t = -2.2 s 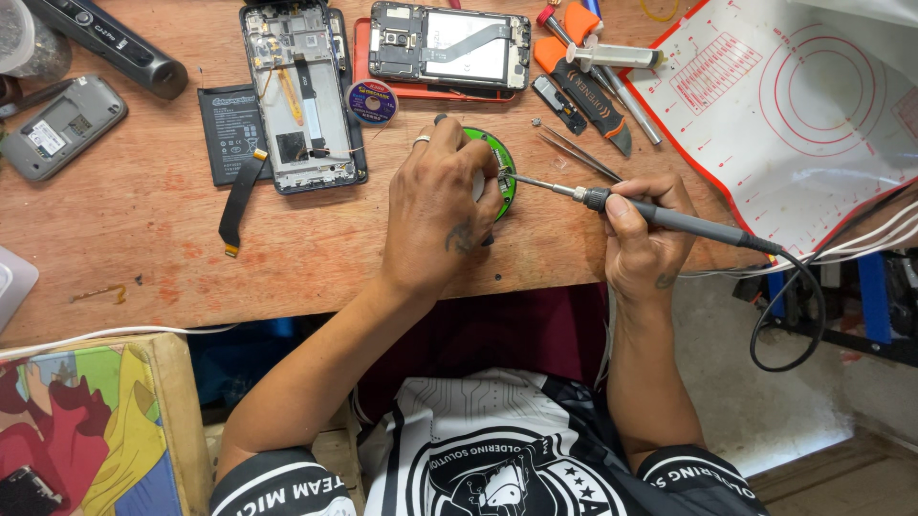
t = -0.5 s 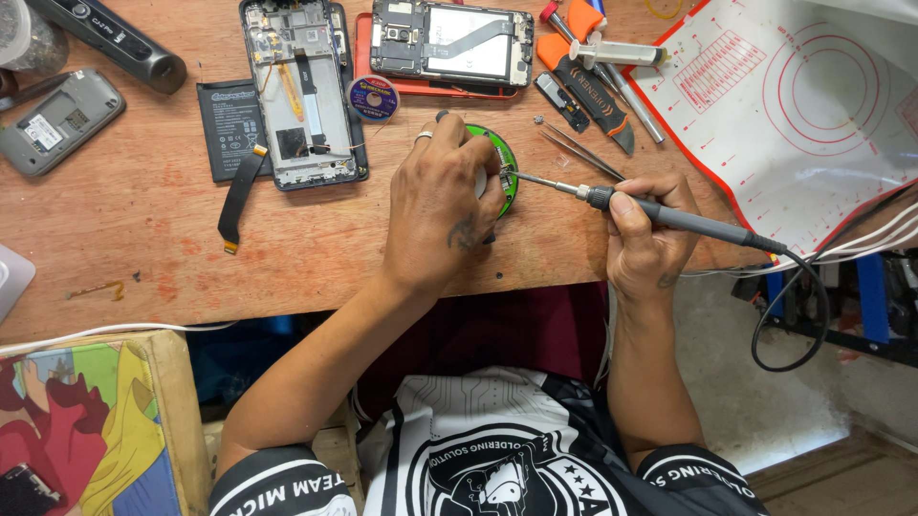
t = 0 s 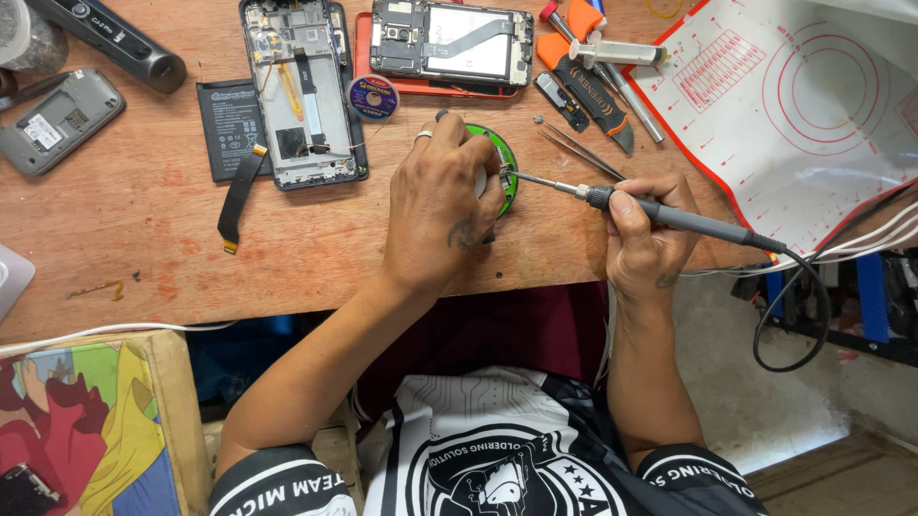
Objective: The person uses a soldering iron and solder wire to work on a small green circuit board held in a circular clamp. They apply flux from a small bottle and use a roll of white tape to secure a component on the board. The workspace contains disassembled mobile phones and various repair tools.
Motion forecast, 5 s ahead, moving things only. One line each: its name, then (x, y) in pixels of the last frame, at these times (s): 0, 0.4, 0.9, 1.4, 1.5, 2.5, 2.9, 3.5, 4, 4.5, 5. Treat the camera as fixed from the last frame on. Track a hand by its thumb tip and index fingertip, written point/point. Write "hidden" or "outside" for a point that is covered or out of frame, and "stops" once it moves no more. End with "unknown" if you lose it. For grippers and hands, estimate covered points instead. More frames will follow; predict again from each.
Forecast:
grey soldering iron: (654, 212) (655, 210) (655, 212) (654, 212) (654, 212) (654, 211) (656, 206) (659, 202) (667, 212) (754, 215) (675, 198)
right hand: (620, 195)/(629, 194) (622, 191)/(629, 195) (620, 196)/(632, 191) (621, 194)/(630, 192) (621, 194)/(631, 191) (620, 193)/(631, 193) (625, 184)/(629, 195) (630, 178)/(634, 193) (639, 197)/(657, 189) (753, 209)/(744, 201) (641, 180)/(649, 180)

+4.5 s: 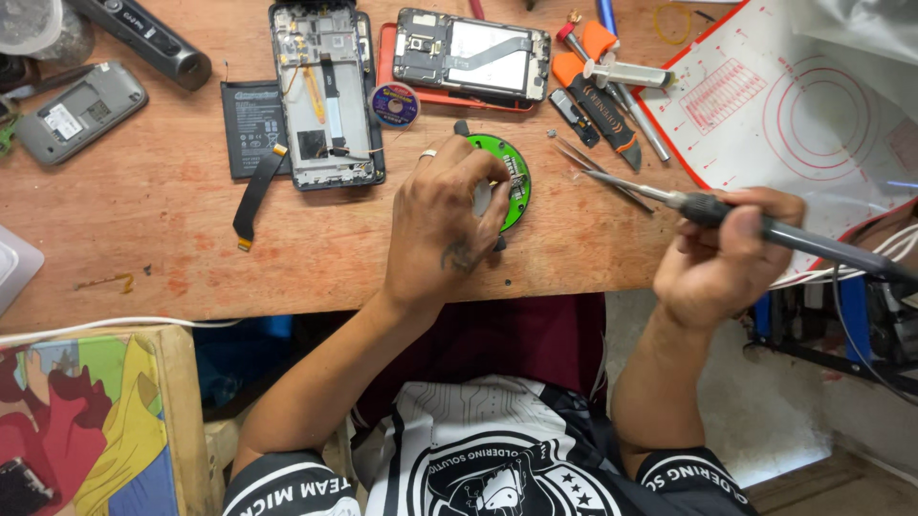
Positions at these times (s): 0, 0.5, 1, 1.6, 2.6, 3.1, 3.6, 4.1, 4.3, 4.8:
grey soldering iron: (760, 226) (684, 208) stops
right hand: (760, 221)/(750, 214) (652, 189)/(660, 191) (646, 194)/(650, 194) (645, 189)/(647, 192) (646, 184)/(649, 192) stops

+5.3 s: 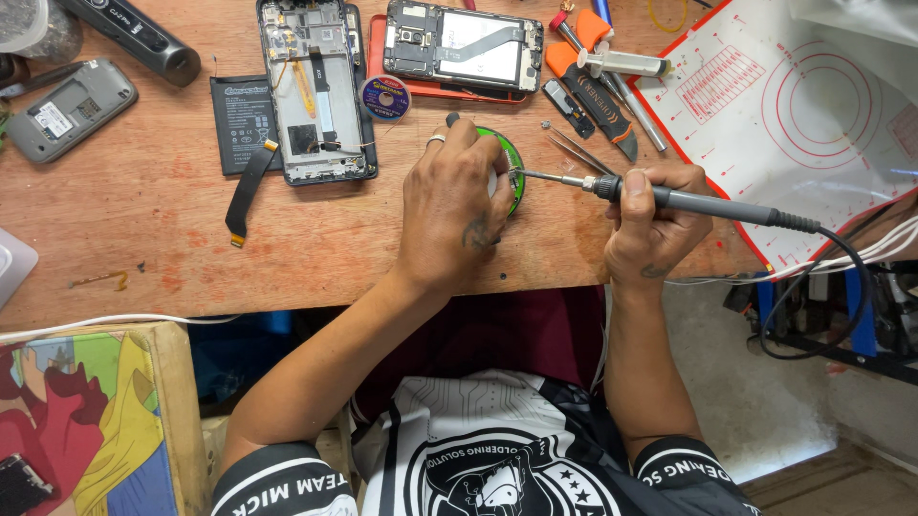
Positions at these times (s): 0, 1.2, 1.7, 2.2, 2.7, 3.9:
grey soldering iron: (668, 199) (666, 199) (665, 198) (665, 199) (664, 205) (648, 242)
right hand: (639, 172)/(642, 183) (636, 172)/(638, 182) (633, 172)/(638, 183) (636, 173)/(639, 183) (633, 179)/(638, 185) (613, 215)/(627, 216)

